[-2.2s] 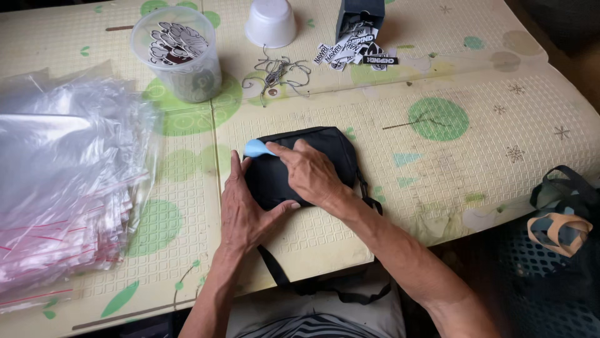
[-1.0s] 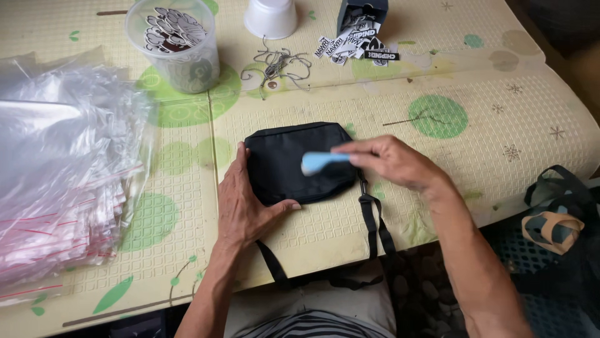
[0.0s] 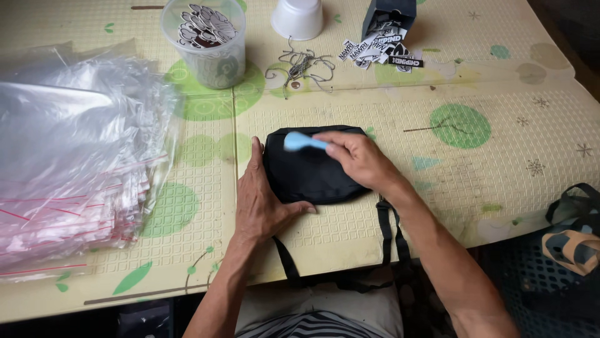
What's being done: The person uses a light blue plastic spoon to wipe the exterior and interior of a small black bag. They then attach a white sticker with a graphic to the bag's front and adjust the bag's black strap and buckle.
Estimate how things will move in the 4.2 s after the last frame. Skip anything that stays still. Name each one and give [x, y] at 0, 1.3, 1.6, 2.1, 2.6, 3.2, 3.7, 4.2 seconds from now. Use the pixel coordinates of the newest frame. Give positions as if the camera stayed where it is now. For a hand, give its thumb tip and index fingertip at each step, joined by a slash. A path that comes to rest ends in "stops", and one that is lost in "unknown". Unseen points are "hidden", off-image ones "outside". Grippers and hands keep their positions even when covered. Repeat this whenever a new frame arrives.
light blue plastic brush: [304, 142] [327, 196] [375, 160] [331, 162] [331, 161] [315, 142] [280, 152] [318, 131]
left hand: [314, 212]/[250, 138] [318, 213]/[261, 140] [293, 178]/[250, 155] [281, 178]/[277, 166] [276, 151]/[267, 136] [312, 177]/[297, 161] [307, 180]/[295, 162] [327, 174]/[293, 145]
right hand: [329, 148]/[316, 139] [348, 206]/[329, 191] [395, 186]/[384, 162] [347, 176]/[333, 160] [349, 176]/[335, 160] [333, 154]/[321, 140] [299, 155]/[288, 146] [338, 138]/[326, 130]

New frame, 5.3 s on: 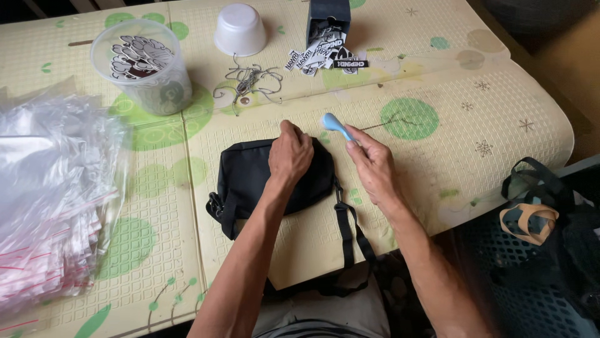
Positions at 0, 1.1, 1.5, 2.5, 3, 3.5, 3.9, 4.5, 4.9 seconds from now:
light blue plastic brush: [337, 127] [324, 205] [332, 186] [281, 220] [325, 201] [238, 215] [345, 187] [286, 191] [285, 195]
left hand: [302, 134]/[297, 134] [300, 142]/[296, 138] [288, 150]/[276, 170] [269, 181]/[258, 182] [265, 172]/[253, 175] [263, 165]/[253, 175] [264, 170]/[250, 178] [265, 168]/[261, 175] [208, 161]/[227, 155]
right hand: [350, 140]/[345, 121] [343, 223]/[332, 202] [345, 208]/[344, 187] [301, 244]/[293, 219] [339, 226]/[333, 202] [246, 232]/[240, 211] [356, 213]/[348, 192] [302, 216]/[295, 194] [311, 225]/[299, 196]

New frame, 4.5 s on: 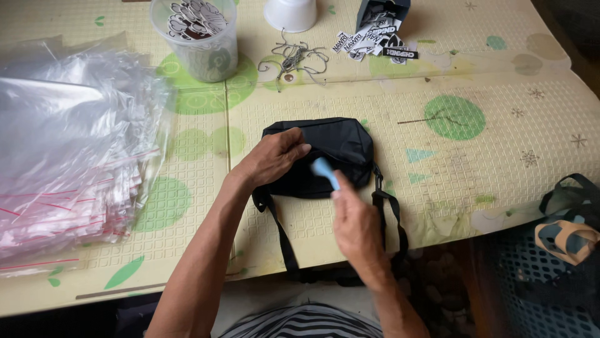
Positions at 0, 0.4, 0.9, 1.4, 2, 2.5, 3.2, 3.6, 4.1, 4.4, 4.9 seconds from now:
light blue plastic brush: [326, 172] [332, 174] [302, 166] [302, 166] [302, 166] [301, 166] [302, 166] [301, 167] [303, 168] [299, 164] [266, 171]
left hand: [307, 146]/[301, 153] [262, 129]/[278, 127] [255, 194]/[248, 191] [231, 175]/[222, 167] [237, 137]/[229, 141] [247, 199]/[249, 187] [225, 193]/[223, 187] [246, 203]/[244, 209] [249, 192]/[247, 203] [255, 194]/[246, 190] [251, 195]/[242, 188]
right hand: [340, 198]/[334, 176] [355, 207]/[345, 177] [316, 184]/[306, 163] [317, 184]/[307, 163] [316, 185]/[307, 163] [316, 186]/[307, 164] [316, 185]/[307, 164] [316, 187]/[307, 165] [313, 187]/[309, 168] [317, 183]/[307, 164] [287, 189]/[270, 172]

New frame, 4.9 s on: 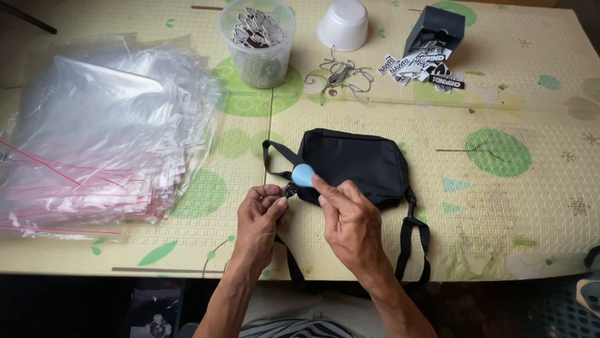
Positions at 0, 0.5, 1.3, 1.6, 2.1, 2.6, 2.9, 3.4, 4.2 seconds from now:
light blue plastic brush: [307, 177] [298, 187] [291, 221] [292, 212] [321, 199] [291, 197] [289, 204] [301, 195] [296, 191]
left hand: [286, 199]/[278, 190] [287, 198]/[280, 191] [287, 215]/[274, 187] [287, 217]/[271, 190] [296, 213]/[282, 193] [271, 203]/[274, 192] stops
right hand: [324, 197]/[310, 178] [316, 204]/[304, 184] [312, 236]/[297, 214] [315, 229]/[296, 210] [337, 219]/[330, 197] [310, 215]/[295, 195] [306, 219]/[292, 203] [316, 212]/[311, 192] [310, 209]/[305, 189]

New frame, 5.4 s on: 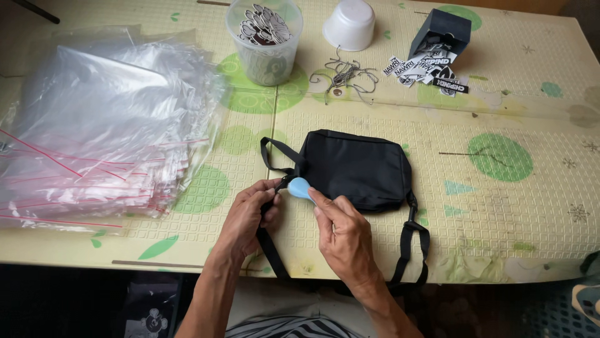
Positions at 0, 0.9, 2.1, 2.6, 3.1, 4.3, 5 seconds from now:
light blue plastic brush: [303, 190] [294, 192] [378, 202] [462, 219] [443, 209] [407, 211] [406, 215]
left hand: [273, 193]/[282, 183] [272, 184]/[272, 190] [281, 201]/[263, 175] [431, 226]/[413, 215] [393, 206]/[399, 200] [381, 202]/[397, 195] [396, 229]/[399, 203]
right hand: [319, 209]/[311, 188] [315, 212]/[299, 194] [393, 228]/[392, 205] [471, 244]/[474, 223] [455, 235]/[456, 212] [421, 232]/[415, 208] [421, 237]/[416, 214]

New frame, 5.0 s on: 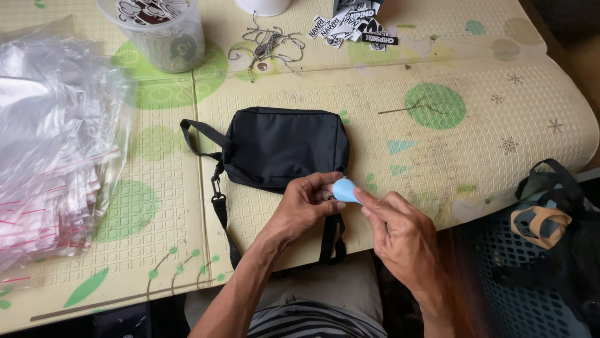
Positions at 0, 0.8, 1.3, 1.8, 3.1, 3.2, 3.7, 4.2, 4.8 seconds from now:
light blue plastic brush: [347, 192] [359, 185] [350, 199] [355, 200] [353, 193] [341, 192] [349, 187] [355, 184] [368, 183]
left hand: [343, 205]/[343, 178] [349, 206]/[340, 184] [347, 209]/[322, 177] [345, 208]/[327, 179] [323, 183]/[332, 178] [323, 185]/[332, 179] [322, 184]/[331, 180] [321, 182]/[329, 180] [328, 203]/[338, 185]
right hand: [365, 210]/[356, 188] [376, 206]/[368, 182] [368, 215]/[356, 194] [372, 216]/[362, 196] [368, 212]/[364, 190] [356, 210]/[350, 188] [363, 208]/[360, 186] [367, 205]/[365, 181] [378, 207]/[380, 185]

